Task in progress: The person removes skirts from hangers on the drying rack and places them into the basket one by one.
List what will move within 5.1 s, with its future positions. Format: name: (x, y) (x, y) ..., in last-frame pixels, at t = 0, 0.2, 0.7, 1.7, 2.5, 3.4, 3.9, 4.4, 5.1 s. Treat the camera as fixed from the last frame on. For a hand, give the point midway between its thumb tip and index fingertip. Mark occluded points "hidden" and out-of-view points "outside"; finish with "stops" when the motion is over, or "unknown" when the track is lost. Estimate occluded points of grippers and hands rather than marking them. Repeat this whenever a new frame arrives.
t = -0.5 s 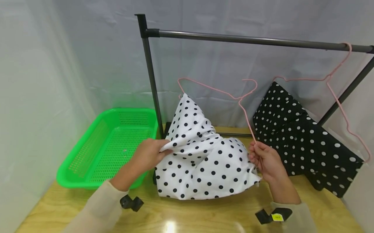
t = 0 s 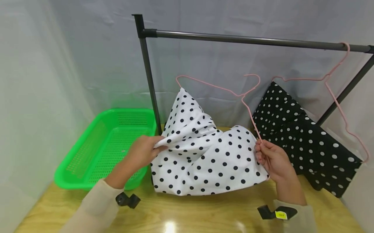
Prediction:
left hand: (163, 148) (164, 147) (168, 152) (169, 153) (164, 153) (168, 156) (163, 147) (163, 149) (168, 158)

